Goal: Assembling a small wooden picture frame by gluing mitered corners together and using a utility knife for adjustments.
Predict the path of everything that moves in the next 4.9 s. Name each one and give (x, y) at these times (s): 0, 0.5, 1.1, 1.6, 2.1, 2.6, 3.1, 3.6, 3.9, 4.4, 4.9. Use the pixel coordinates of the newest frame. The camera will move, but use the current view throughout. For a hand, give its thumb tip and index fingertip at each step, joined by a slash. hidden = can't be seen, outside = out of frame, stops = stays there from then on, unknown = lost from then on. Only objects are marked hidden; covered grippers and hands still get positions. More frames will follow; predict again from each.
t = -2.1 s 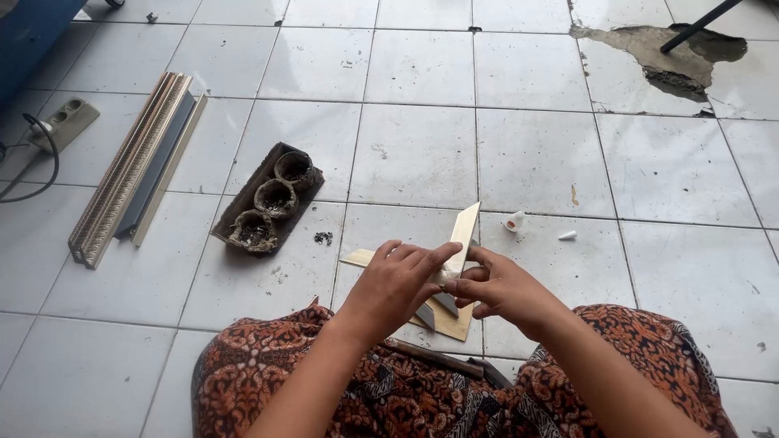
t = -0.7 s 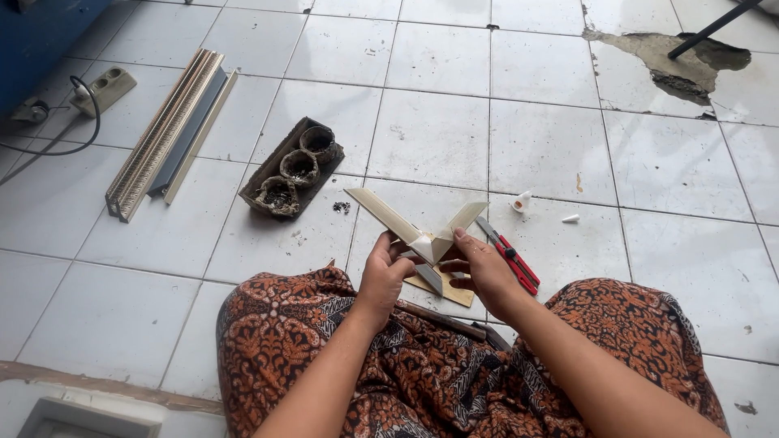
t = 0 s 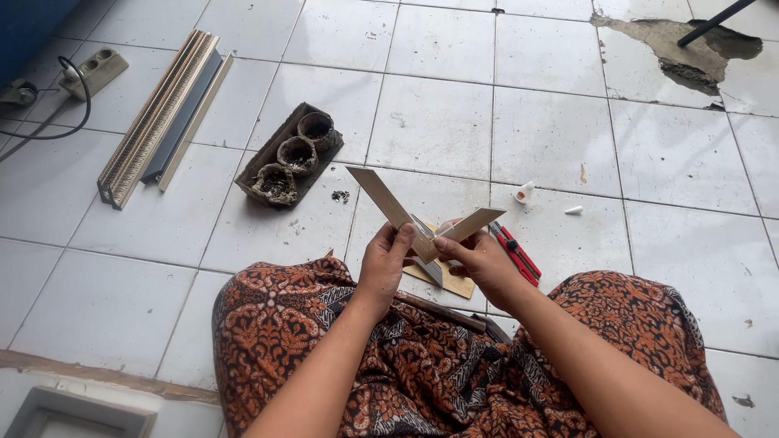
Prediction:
L-shaped joined frame corner: (426, 246) (415, 242) (419, 232) (427, 230) (428, 242) (432, 252) stops
small white glue bottle: (525, 193) (525, 193) (529, 189) (521, 183) (475, 254) (469, 267) stops
left hand: (411, 224)/(416, 234) (396, 233)/(380, 205) (429, 258)/(424, 228) (427, 258)/(436, 229) (427, 258)/(438, 236) stops
right hand: (436, 241)/(442, 234) (431, 246)/(436, 242) (493, 222)/(494, 207) (514, 189)/(517, 188) (468, 269)/(467, 261) (458, 274)/(456, 262) (456, 272)/(457, 262) stops

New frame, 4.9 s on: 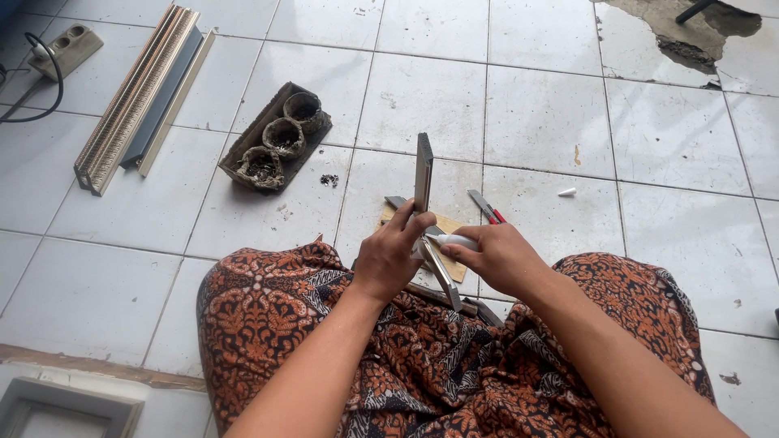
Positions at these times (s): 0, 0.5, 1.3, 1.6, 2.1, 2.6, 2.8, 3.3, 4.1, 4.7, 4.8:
L-shaped joined frame corner: (424, 235) (423, 234) (412, 229) (412, 229) (410, 220) (410, 215) (411, 215) stops
small white glue bottle: (458, 242) (457, 242) (471, 225) (470, 225) (467, 216) (468, 230) (468, 226) (464, 227) (485, 212) (533, 205) (535, 204)
left hand: (421, 244)/(433, 222) (422, 242)/(433, 221) (433, 240)/(410, 210) (434, 240)/(410, 209) (427, 236)/(404, 200) (437, 237)/(400, 211) (439, 241)/(401, 212) stops
right hand: (446, 250)/(448, 247) (447, 250)/(447, 247) (470, 225)/(462, 216) (468, 226)/(463, 218) (461, 221)/(460, 215) (454, 238)/(454, 228) (456, 234)/(455, 228) (449, 234)/(449, 230) (466, 211)/(465, 216) (529, 215)/(535, 204) (531, 217)/(543, 204)

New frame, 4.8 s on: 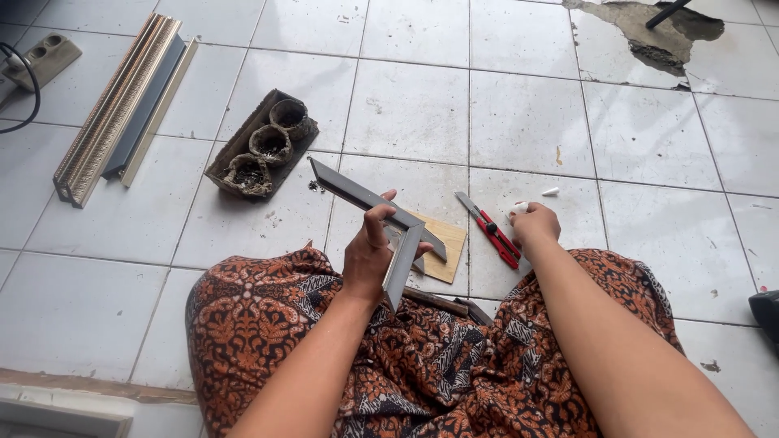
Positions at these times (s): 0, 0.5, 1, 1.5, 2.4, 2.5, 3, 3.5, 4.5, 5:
L-shaped joined frame corner: (403, 219) (408, 219) (392, 208) (398, 205) (420, 188) stops
longer mitered frame strip: (431, 241) (431, 241) (431, 241) (431, 241) (406, 233) (403, 236) (396, 232) (360, 221) (402, 234) (405, 232)
shorter mitered frame strip: (417, 264) (417, 264) (417, 264) (417, 264) (397, 259) (398, 259) (404, 262) (406, 262) stops
left hand: (430, 244)/(391, 217) (432, 246)/(393, 218) (414, 223)/(372, 199) (420, 226)/(381, 176) (384, 265)/(389, 260) (387, 267)/(391, 261) (391, 265)/(396, 255) (374, 232)/(374, 222) (401, 248)/(401, 241) (405, 249)/(407, 238)
right hand: (515, 222)/(527, 209) (422, 200)/(432, 194) (428, 198)/(414, 211) (416, 181)/(408, 189) (422, 257)/(432, 243) (424, 267)/(430, 243) (432, 258)/(436, 249) (400, 254)/(395, 248) (434, 213)/(456, 197) (433, 209)/(453, 194)

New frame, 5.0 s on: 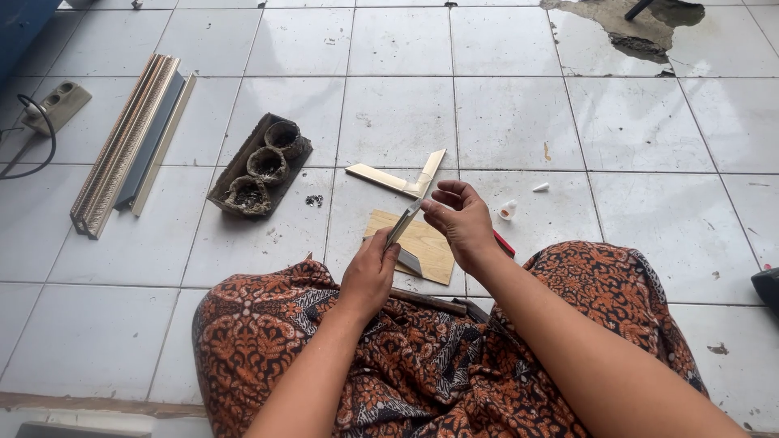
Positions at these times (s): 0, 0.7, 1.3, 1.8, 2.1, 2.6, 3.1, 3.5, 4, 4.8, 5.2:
longer mitered frame strip: (399, 227) (402, 227) (400, 223) (401, 223) (399, 224) (415, 217) (403, 181) (395, 179) (364, 139) (356, 137) (356, 137)
shorter mitered frame strip: (405, 259) (405, 259) (405, 259) (405, 259) (405, 259) (405, 259) (405, 259) (405, 259) (402, 250) (420, 174) (422, 177)
left hand: (396, 242)/(400, 232) (398, 242)/(401, 232) (394, 239)/(398, 230) (397, 237)/(403, 228) (394, 236)/(401, 227) (410, 240)/(414, 207) (392, 199)/(405, 182) (388, 202)/(403, 186) (411, 168)/(414, 159) (420, 174)/(418, 174) (420, 173)/(415, 174)
right hand: (422, 202)/(441, 186) (424, 206)/(440, 192) (418, 213)/(438, 201) (406, 230)/(426, 212) (413, 210)/(416, 199) (446, 187)/(437, 203) (472, 175)/(452, 188) (459, 183)/(448, 189) (417, 255)/(414, 242) (428, 198)/(434, 173) (432, 206)/(440, 193)

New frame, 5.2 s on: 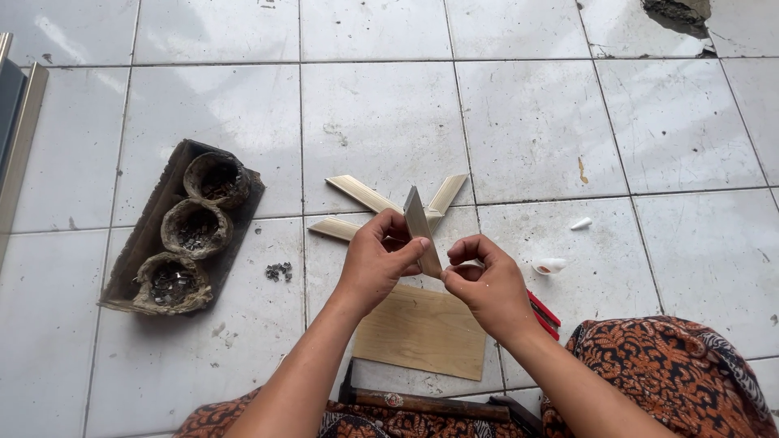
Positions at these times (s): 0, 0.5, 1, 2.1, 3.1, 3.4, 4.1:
longer mitered frame strip: (336, 229) (336, 229) (336, 229) (336, 229) (336, 229) (360, 241) (350, 252)
shorter mitered frame strip: (422, 232) (426, 235) (423, 235) (434, 250) (455, 234) (458, 239) (425, 229)
left hand: (428, 242)/(417, 236) (431, 243)/(421, 235) (430, 243)/(420, 235) (438, 254)/(429, 248) (429, 234)/(421, 223) (409, 280)/(408, 228) (407, 271)/(405, 253)
right hand: (442, 279)/(450, 255) (444, 292)/(447, 274) (447, 286)/(453, 269) (444, 265)/(448, 250) (455, 248)/(449, 254) (461, 251)/(458, 256) (436, 245)/(438, 245)

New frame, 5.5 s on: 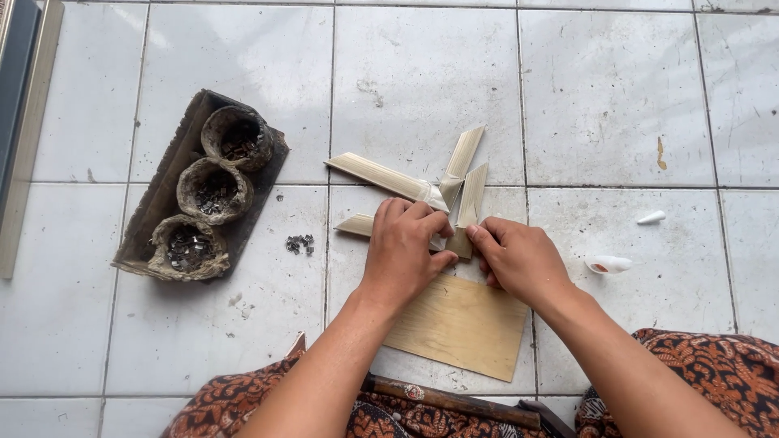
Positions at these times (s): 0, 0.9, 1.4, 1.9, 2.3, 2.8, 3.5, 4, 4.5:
longer mitered frame strip: (383, 232) (388, 234) (391, 236) (391, 175) (383, 218) (411, 247) (375, 217) (411, 183) (380, 215)
shorter mitered frame strip: (469, 211) (467, 208) (465, 205) (464, 205) (468, 194) (472, 179) (472, 179) (482, 192) (484, 125)
small plywood board: (454, 325) (454, 325) (454, 325) (454, 325) (454, 325) (454, 325) (434, 324) (441, 329) (441, 329)
left hand: (450, 255)/(444, 237) (452, 255)/(448, 237) (452, 254)/(449, 234) (419, 177)/(409, 156) (358, 153)/(371, 160) (415, 183)/(431, 186) (359, 152)/(385, 170) (432, 184)/(421, 170) (426, 234)/(429, 211)
right hand: (477, 227)/(477, 260) (476, 223)/(481, 255) (472, 225)/(478, 257) (486, 217)/(487, 245) (464, 238)/(469, 215) (422, 277)/(406, 221) (406, 310)/(403, 251) (468, 239)/(502, 198) (493, 210)/(499, 202)

